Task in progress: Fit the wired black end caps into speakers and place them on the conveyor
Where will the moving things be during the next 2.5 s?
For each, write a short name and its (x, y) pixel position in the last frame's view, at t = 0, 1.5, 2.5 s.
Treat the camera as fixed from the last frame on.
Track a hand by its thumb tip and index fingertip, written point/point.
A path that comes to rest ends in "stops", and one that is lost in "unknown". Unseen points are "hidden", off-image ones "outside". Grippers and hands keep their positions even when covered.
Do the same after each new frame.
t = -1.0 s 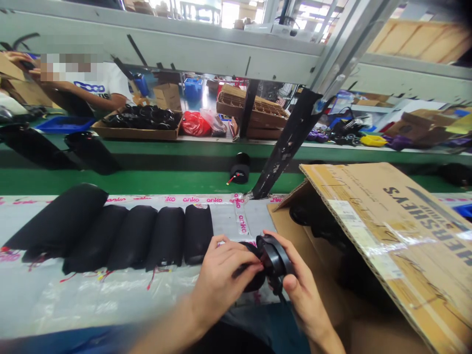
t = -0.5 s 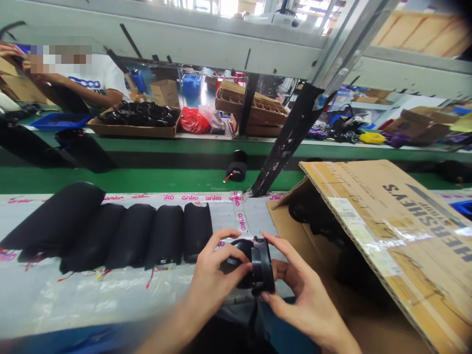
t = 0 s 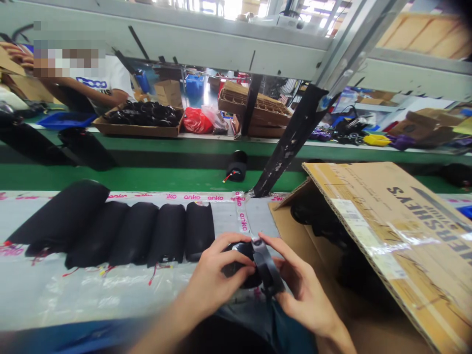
black cylindrical speaker: (240, 265) (239, 278) (226, 274)
black end cap with strap: (265, 266) (240, 267) (230, 264)
left hand: (247, 265)/(254, 270) (223, 250)/(236, 240) (235, 240)/(247, 237)
right hand: (269, 289)/(260, 237) (263, 268)/(260, 253) (264, 261)/(261, 250)

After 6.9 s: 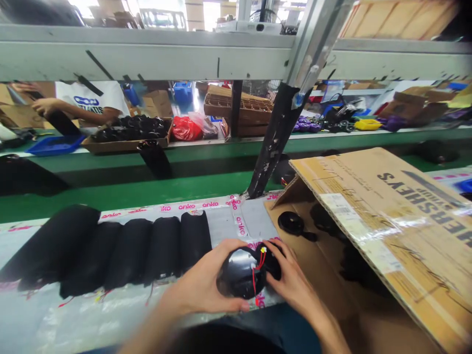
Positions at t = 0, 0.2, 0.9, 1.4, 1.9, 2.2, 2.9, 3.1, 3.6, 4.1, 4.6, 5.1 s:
black cylindrical speaker: (242, 272) (243, 272) (243, 275) (244, 277) (244, 276) (245, 279) (246, 276) (245, 277) (245, 281) (245, 273) (237, 273) (243, 287)
black end cap with strap: (271, 261) (275, 264) (290, 264) (278, 260) (290, 269) (290, 266) (284, 273) (285, 272) (281, 274) (283, 277) (261, 280) (246, 278)
left hand: (249, 314)/(249, 247) (245, 242)/(250, 257) unknown
right hand: (270, 270)/(262, 242) (270, 272)/(268, 243) (308, 267)/(280, 239) (292, 254)/(273, 232) (299, 287)/(294, 241) (306, 280)/(292, 239) (289, 291)/(277, 248) (288, 288)/(278, 247) (281, 282)/(274, 247) (290, 288)/(281, 253) (259, 316)/(258, 250) (237, 318)/(246, 253)

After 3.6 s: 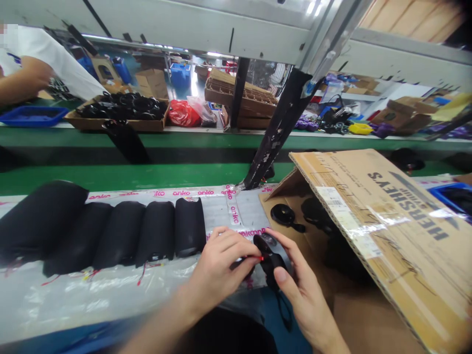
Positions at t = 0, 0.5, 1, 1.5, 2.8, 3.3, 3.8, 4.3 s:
black cylindrical speaker: (240, 263) (239, 255) (231, 255) (234, 268) (240, 263) (242, 266) (240, 265) (237, 267)
black end cap with strap: (274, 258) (275, 259) (253, 262) (237, 260) (243, 251) (245, 258) (242, 258) (239, 261)
left hand: (257, 254)/(260, 259) (255, 257)/(255, 263) (235, 255)/(240, 259) (226, 244)/(240, 234) (219, 249)/(230, 233) (230, 236)/(248, 237) stops
right hand: (274, 264)/(268, 233) (282, 270)/(276, 238) (250, 295)/(254, 235) (229, 296)/(241, 238) (254, 261)/(250, 244) (249, 282)/(250, 247) (250, 283)/(252, 247) (252, 273)/(254, 249)

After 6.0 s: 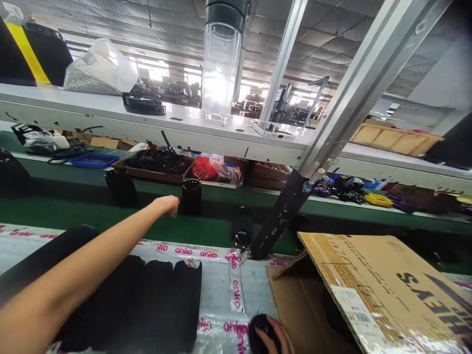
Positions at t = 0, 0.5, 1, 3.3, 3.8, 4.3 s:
black cylindrical speaker: (242, 227) (242, 228) (229, 308) hidden hidden hidden
left hand: (197, 202)/(196, 197) (253, 237)/(255, 229) outside/(238, 276) unknown

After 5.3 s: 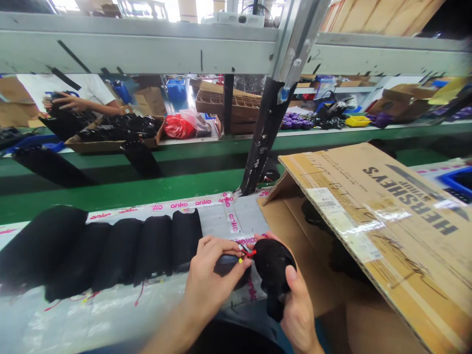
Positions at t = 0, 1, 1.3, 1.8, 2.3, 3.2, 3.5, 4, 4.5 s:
black end cap with strap: (274, 264) (262, 254) (265, 254) (264, 255) (263, 254) (264, 263) stops
left hand: (245, 255)/(240, 254) (238, 253)/(240, 255) (239, 254)/(239, 255) (240, 285)/(254, 276) (240, 270)/(249, 268) (248, 255)/(243, 259) (237, 270)/(249, 267) (237, 261)/(242, 253) (243, 263)/(247, 263)
right hand: (281, 263)/(268, 238) (272, 255)/(256, 228) (276, 253)/(259, 229) (275, 251)/(257, 229) (273, 251)/(255, 229) (260, 278)/(255, 234) (254, 277)/(252, 234) (265, 264)/(255, 231) (262, 273)/(255, 232)

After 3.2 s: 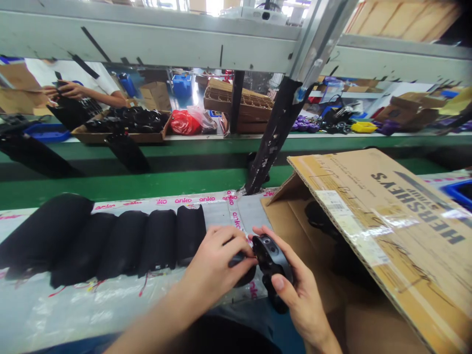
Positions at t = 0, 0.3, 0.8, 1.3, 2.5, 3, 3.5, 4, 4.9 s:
black cylindrical speaker: (240, 265) (240, 263) (240, 267) (242, 263) (231, 263) (236, 268) (236, 275) (236, 268) (238, 266)
black end cap with strap: (272, 261) (269, 260) (269, 258) (268, 260) (253, 265) (237, 260) (237, 267) (238, 261) (239, 260)
left hand: (255, 253)/(250, 257) (244, 266)/(257, 264) (244, 258)/(251, 250) (250, 260)/(254, 260) (238, 257)/(245, 259) (230, 244)/(241, 238) (222, 269)/(236, 239) (216, 250)/(231, 234) (218, 247)/(226, 240)
right hand: (269, 275)/(263, 232) (263, 274)/(261, 232) (272, 263)/(261, 230) (270, 270)/(262, 231) (242, 300)/(255, 241) (237, 285)/(248, 232) (244, 308)/(244, 245) (256, 275)/(254, 240) (255, 268)/(256, 248)

